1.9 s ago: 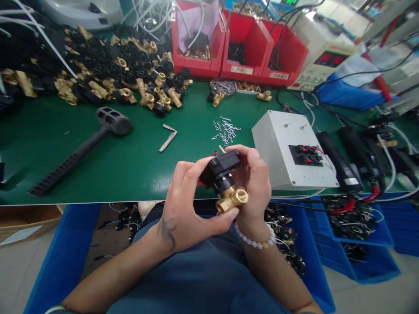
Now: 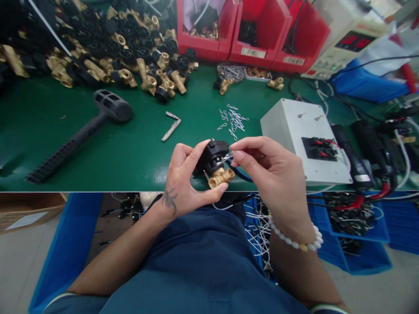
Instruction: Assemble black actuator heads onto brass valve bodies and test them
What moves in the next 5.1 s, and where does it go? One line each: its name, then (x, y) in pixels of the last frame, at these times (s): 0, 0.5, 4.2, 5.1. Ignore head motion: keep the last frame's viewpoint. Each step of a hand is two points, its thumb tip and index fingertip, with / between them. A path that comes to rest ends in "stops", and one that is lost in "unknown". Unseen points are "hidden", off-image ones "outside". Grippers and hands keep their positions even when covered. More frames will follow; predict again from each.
blue-handled cutting pliers: (240, 172) hidden (297, 162) (237, 162)
small wire retaining clip: (227, 158) (216, 161) (219, 164) (211, 162)
left hand: (223, 183)/(212, 142) (223, 183)/(213, 142) (219, 186)/(218, 144) (213, 184)/(207, 143)
right hand: (233, 152)/(229, 150) (224, 155)/(218, 156) (280, 151)/(256, 146) (227, 168)/(232, 152)

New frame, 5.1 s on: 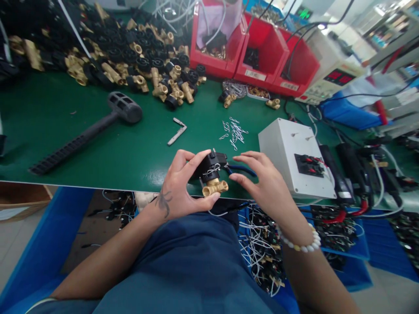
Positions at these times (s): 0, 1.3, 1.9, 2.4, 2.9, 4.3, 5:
black rubber mallet: (101, 124) (121, 122) (392, 149) (361, 145) (337, 143) (403, 155) (402, 150)
right hand: (228, 175)/(232, 160) (114, 134)/(111, 123) (360, 173)/(314, 191) unknown

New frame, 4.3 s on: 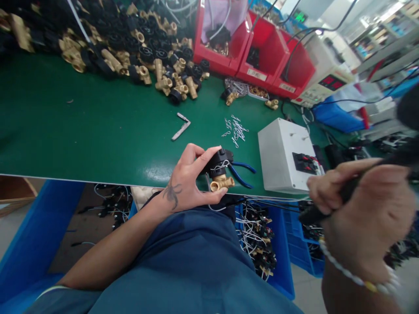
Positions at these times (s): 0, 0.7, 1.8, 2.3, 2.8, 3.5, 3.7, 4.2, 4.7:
black actuator head with brass valve body: (220, 170) (221, 169) (222, 170) (223, 169) (223, 170) (222, 175) (222, 178) (222, 169) (223, 170)
black rubber mallet: (396, 157) (396, 152) (268, 170) (283, 171) (351, 163) (235, 150) (237, 154) (281, 147) (320, 161)
left hand: (221, 186)/(221, 149) (222, 186)/(222, 149) (224, 186)/(226, 149) (225, 186)/(225, 149) (225, 186)/(226, 149) (226, 187)/(226, 156) (226, 189)/(225, 162) (226, 184)/(224, 151) (226, 185)/(227, 149)
right hand: (330, 165)/(312, 186) (312, 164)/(306, 186) (270, 182)/(281, 197) (270, 180)/(283, 195) (272, 176)/(277, 194) (225, 168)/(227, 166) (229, 168)/(232, 170) (259, 160)/(265, 152) (313, 167)/(291, 186)

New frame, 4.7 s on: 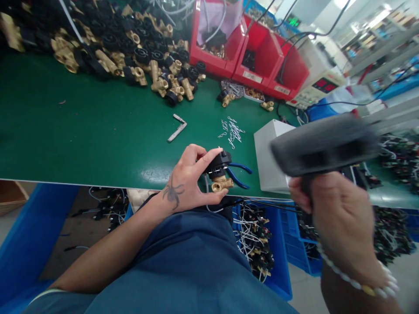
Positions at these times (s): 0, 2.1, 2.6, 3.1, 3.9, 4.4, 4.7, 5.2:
black rubber mallet: (314, 161) (249, 174) (280, 169) (334, 168) (74, 116) stops
blue-handled cutting pliers: (237, 172) (237, 172) (237, 172) (237, 172) (237, 172) (234, 172) (304, 140) (348, 160)
right hand: (307, 168)/(287, 186) (257, 177)/(272, 191) (261, 170)/(277, 190) (259, 172)/(276, 193) (176, 103)/(168, 97) (231, 174)/(235, 164) (305, 158)/(274, 160) (285, 168)/(291, 158)

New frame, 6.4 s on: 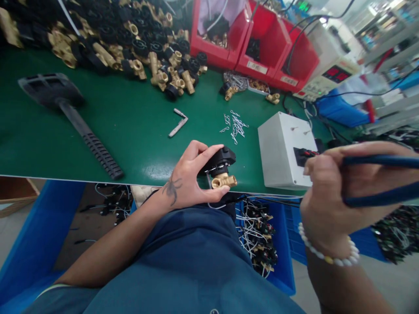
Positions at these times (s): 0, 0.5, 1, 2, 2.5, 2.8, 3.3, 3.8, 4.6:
black actuator head with brass valve body: (221, 167) (222, 168) (221, 168) (221, 168) (221, 167) (220, 168) (217, 164) (239, 175) (256, 159)
blue-handled cutting pliers: (390, 177) (239, 177) (283, 163) (240, 176) (281, 166) (239, 175) (237, 161) (248, 156) (248, 156)
small wire retaining clip: (220, 167) (219, 168) (217, 168) (218, 168) (219, 168) (217, 167) (215, 166) (236, 178) (254, 164)
left hand: (224, 185)/(224, 147) (223, 186)/(224, 147) (223, 185)/(224, 147) (223, 185)/(224, 147) (224, 186)/(224, 148) (222, 184)/(222, 146) (224, 181)/(219, 144) (244, 191)/(243, 172) (252, 154)/(248, 140)
right hand: (293, 163)/(295, 153) (260, 174)/(252, 169) (274, 164)/(273, 159) (259, 173)/(249, 169) (265, 166)/(263, 157) (238, 177)/(234, 169) (232, 170)/(244, 155) (244, 177)/(241, 151) (263, 162)/(261, 142)

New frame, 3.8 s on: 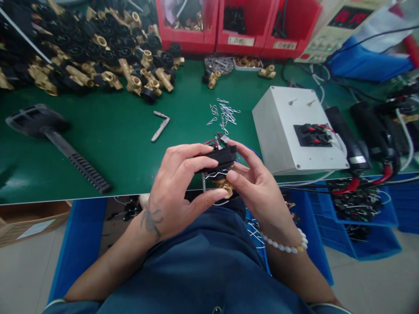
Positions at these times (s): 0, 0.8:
black actuator head with brass valve body: (219, 169) (234, 149)
small wire retaining clip: (217, 174) (232, 155)
left hand: (226, 187)/(219, 166) (224, 144)/(225, 128)
right hand: (223, 172)/(224, 141) (238, 152)/(241, 127)

